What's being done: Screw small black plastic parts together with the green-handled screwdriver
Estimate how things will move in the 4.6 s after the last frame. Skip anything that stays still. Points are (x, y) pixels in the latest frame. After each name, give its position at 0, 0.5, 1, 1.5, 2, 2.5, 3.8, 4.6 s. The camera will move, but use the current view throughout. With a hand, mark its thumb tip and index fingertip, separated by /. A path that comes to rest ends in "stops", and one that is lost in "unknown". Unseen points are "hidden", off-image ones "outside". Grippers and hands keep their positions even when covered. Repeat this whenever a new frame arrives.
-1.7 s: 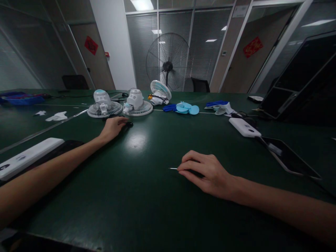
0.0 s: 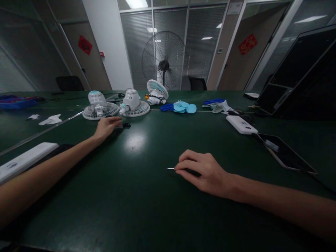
small black plastic part: (127, 125) (127, 125) (127, 125) (127, 125) (127, 125) (126, 126) (165, 169) (166, 170)
left hand: (122, 122)/(122, 119) (125, 123)/(125, 121) (126, 125)/(127, 123) (127, 125)/(126, 124) (127, 125)/(127, 123) (126, 125)/(126, 123) (163, 171)/(167, 167) (159, 172)/(168, 169)
right hand: (180, 173)/(175, 171) (180, 173)/(175, 170) (180, 174)/(175, 171) (180, 174)/(176, 172) (179, 175)/(175, 172) (180, 176)/(175, 174) (181, 173)/(175, 171) (182, 169)/(175, 164)

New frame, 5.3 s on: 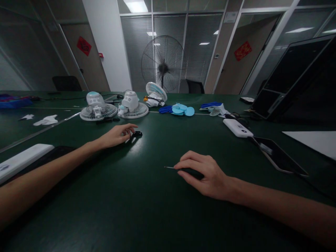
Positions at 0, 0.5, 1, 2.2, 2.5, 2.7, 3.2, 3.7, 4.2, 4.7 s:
green-handled screwdriver: (185, 170) (185, 170) (184, 171) (184, 171) (184, 172) (183, 170) (184, 163) (184, 165) (186, 160) (187, 159)
small black plastic part: (138, 134) (137, 134) (137, 134) (139, 132) (137, 132) (138, 132) (161, 166) (162, 166) (161, 166) (155, 161)
tiny green circuit board: hidden hidden hidden hidden hidden hidden (162, 164) (162, 164) (162, 182) hidden
left hand: (132, 136)/(138, 129) (128, 137)/(128, 135) (134, 128)/(134, 127) (139, 132)/(141, 130) (138, 132)/(141, 130) (137, 133)/(141, 130) (161, 169)/(164, 164) (161, 171)/(164, 165) (161, 171)/(164, 165) (151, 165)/(157, 160)
right hand: (182, 174)/(175, 169) (182, 174)/(175, 169) (181, 175)/(174, 170) (183, 175)/(175, 172) (182, 177)/(174, 172) (180, 174)/(172, 169) (181, 166)/(176, 162) (180, 169)/(175, 165) (181, 164)/(176, 159) (182, 162)/(177, 158)

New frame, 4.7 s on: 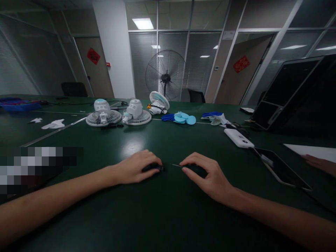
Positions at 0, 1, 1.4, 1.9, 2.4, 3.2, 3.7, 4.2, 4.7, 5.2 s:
green-handled screwdriver: (190, 167) (191, 170) (190, 170) (190, 170) (189, 171) (190, 174) (192, 191) (192, 192) (194, 196) (188, 184)
small black plastic part: (159, 168) (131, 134) (131, 134) (131, 134) (131, 135) (155, 156) (167, 196) (168, 197) (162, 187) (163, 186)
left hand: (156, 172)/(161, 167) (126, 135)/(129, 134) (127, 134)/(128, 134) (132, 132)/(132, 132) (133, 133)/(133, 132) (154, 157)/(155, 156) (167, 204)/(171, 195) (167, 205)/(169, 197) (166, 194)/(166, 188) (164, 193)/(166, 187)
right hand: (185, 170)/(181, 166) (185, 172)/(180, 168) (186, 173)/(180, 169) (185, 173)/(180, 169) (185, 174)/(180, 170) (186, 178)/(181, 175) (191, 195)/(184, 195) (192, 197)/(186, 197) (192, 201)/(187, 202) (186, 187)/(181, 185)

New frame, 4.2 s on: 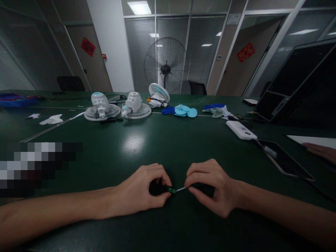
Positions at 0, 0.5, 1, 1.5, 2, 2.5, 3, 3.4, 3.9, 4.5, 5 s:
green-handled screwdriver: (195, 186) (196, 190) (191, 177) (192, 168) (194, 169) (194, 169) (194, 169) (193, 169) (193, 169) (192, 166) (189, 165)
small black plastic part: (170, 191) (163, 181) (164, 180) (168, 173) (130, 130) (130, 130) (130, 130) (130, 130) (130, 130) (135, 130) (162, 158)
tiny green circuit board: (172, 190) (172, 185) (172, 185) (172, 185) hidden hidden hidden hidden hidden hidden (162, 157)
left hand: (168, 198)/(170, 191) (167, 187)/(168, 182) (166, 187)/(168, 181) (165, 181)/(171, 176) (134, 131)/(135, 129) (126, 129)/(130, 129) (128, 124)/(129, 124) (129, 125)/(131, 123) (132, 128)/(131, 126) (137, 131)/(136, 128) (161, 160)/(166, 151)
right hand: (194, 191)/(188, 191) (195, 195)/(189, 195) (188, 180)/(183, 179) (189, 170)/(184, 168) (189, 170)/(184, 169) (189, 170)/(184, 168) (189, 170)/(184, 169) (189, 171)/(184, 170) (189, 171)/(183, 170) (188, 168)/(182, 165) (187, 169)/(180, 164)

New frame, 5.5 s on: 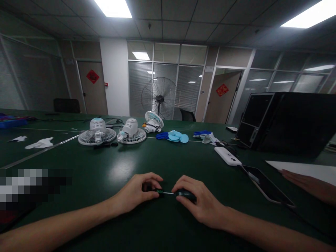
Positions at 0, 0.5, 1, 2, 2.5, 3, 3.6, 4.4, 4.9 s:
green-handled screwdriver: (180, 194) (181, 184) stops
small black plastic part: (159, 193) (159, 195) (155, 186) (121, 153) stops
left hand: (159, 197)/(164, 182) (160, 200)/(165, 185) (150, 188)/(160, 186) (116, 157)/(113, 158) (119, 152)/(117, 152) (127, 150)/(126, 150) (123, 152)/(123, 152) stops
right hand: (180, 200)/(174, 195) (180, 186)/(174, 185) stops

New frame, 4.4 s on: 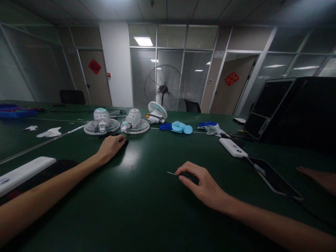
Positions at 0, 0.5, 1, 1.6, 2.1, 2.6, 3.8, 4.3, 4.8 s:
small black plastic part: (125, 142) (126, 142) (126, 144) (130, 143) (129, 142) (129, 143) (163, 178) (164, 180) (164, 181)
left hand: (126, 141)/(126, 141) (127, 141)/(127, 141) (129, 141)/(129, 142) (130, 143)/(132, 143) (130, 142)/(130, 141) (130, 142)/(130, 140) (161, 181)/(167, 165) (162, 184)/(169, 167) (163, 185)/(169, 166)

